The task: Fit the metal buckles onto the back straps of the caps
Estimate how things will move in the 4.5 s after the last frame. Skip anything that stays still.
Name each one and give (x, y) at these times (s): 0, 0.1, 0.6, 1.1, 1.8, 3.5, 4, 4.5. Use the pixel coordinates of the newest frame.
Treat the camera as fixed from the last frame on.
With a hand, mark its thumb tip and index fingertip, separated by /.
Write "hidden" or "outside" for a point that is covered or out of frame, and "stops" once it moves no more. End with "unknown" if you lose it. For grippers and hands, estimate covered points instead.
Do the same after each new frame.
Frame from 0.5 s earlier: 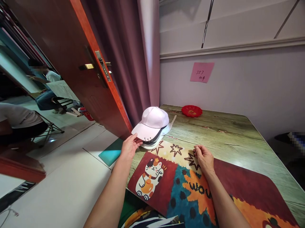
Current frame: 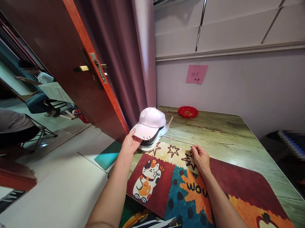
pink baseball cap: (150, 122) (150, 121) (176, 120) (194, 134) (193, 136) (193, 144) (194, 144) (189, 130)
left hand: (136, 130)/(137, 127) (138, 129)/(138, 126) (165, 135)/(167, 130) (183, 143)/(187, 139) (182, 145)/(182, 139) (172, 139)/(187, 139) (182, 144)/(182, 141) (182, 133)/(183, 132)
right hand: (193, 147)/(191, 148) (193, 146)/(191, 149) (202, 143)/(193, 143) (202, 143)/(200, 140) (202, 144)/(200, 139) (205, 144)/(206, 143) (210, 144)/(209, 140) (212, 143)/(216, 138)

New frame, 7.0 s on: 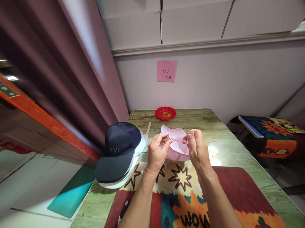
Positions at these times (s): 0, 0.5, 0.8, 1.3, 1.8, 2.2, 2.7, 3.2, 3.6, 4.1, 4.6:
left hand: (172, 140)/(170, 135) (172, 140)/(171, 134) (173, 142)/(171, 134) (177, 143)/(174, 137) (177, 144)/(174, 138) (178, 144)/(175, 138) (178, 146)/(176, 139) (177, 146)/(176, 140) stops
right hand: (188, 134)/(186, 136) (185, 137)/(185, 145) (184, 136)/(181, 140) (181, 137)/(181, 145) unknown

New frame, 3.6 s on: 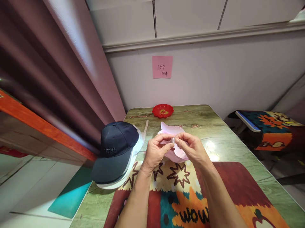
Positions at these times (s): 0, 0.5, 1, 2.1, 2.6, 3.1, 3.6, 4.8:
left hand: (175, 144)/(174, 138) (174, 144)/(173, 138) (174, 146)/(174, 139) (171, 143)/(168, 133) (171, 140)/(170, 143) (163, 137)/(161, 143) (169, 141)/(169, 140) (162, 132)/(167, 137)
right hand: (175, 139)/(175, 144) (175, 139)/(177, 145) (176, 140)/(177, 147) (171, 144)/(170, 135) (170, 144)/(168, 137) (171, 143)/(170, 139) (172, 147)/(170, 137) (169, 142)/(166, 140)

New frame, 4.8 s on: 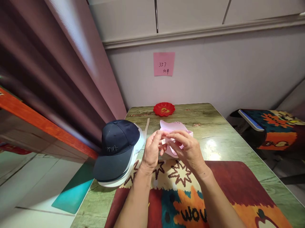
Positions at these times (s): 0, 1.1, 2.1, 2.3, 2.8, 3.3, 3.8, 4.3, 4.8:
left hand: (163, 131)/(169, 136) (176, 139)/(173, 137) (175, 139)/(175, 137) (176, 140)/(176, 137) (176, 141)/(176, 136) (175, 140)/(176, 136) (174, 141)/(176, 137) (173, 142)/(177, 137) (176, 142)/(179, 138)
right hand: (170, 141)/(167, 139) (179, 132)/(176, 137) (177, 133)/(180, 140) (178, 133)/(179, 139) (178, 133)/(181, 140) (178, 133)/(180, 138) (181, 132)/(181, 137) (178, 135)/(181, 141) (177, 138)/(182, 142)

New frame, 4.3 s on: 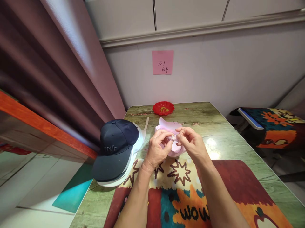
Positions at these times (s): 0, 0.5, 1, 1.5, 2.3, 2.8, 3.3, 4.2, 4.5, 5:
left hand: (171, 142)/(175, 136) (174, 141)/(177, 137) (175, 142)/(178, 138) (176, 143)/(179, 139) (173, 139)/(171, 135) (176, 140)/(175, 142) (177, 141)/(173, 144) (167, 138)/(166, 138) (162, 137)/(160, 137) (168, 138)/(169, 137)
right hand: (176, 135)/(180, 140) (175, 137)/(180, 141) (177, 137)/(181, 142) (178, 138)/(181, 143) (176, 136)/(178, 140) (175, 137)/(179, 142) (174, 139)/(177, 143) (175, 141)/(170, 135) (175, 139)/(170, 133) (177, 139)/(173, 135)

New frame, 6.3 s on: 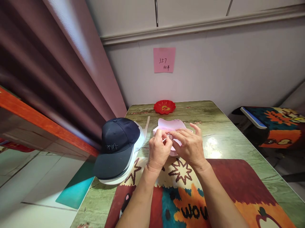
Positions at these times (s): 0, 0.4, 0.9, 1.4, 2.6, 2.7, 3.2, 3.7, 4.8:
pink baseball cap: (172, 136) (172, 135) (171, 137) (171, 136) (176, 146) (174, 151) (163, 147) (182, 136) (215, 129)
left hand: (165, 137)/(167, 139) (163, 139)/(168, 138) (166, 135)/(167, 132) (172, 138)/(171, 142) (149, 128)/(155, 128) (146, 127)/(160, 126) (140, 133)/(155, 128) (156, 145)/(167, 149) (168, 170)/(169, 169)
right hand: (173, 136)/(169, 135) (171, 136)/(167, 134) (180, 135)/(180, 139) (172, 139)/(176, 143) (192, 129)/(189, 122) (186, 131)/(184, 125) (182, 140)/(176, 147) (204, 156)/(204, 148) (231, 146)/(243, 145)

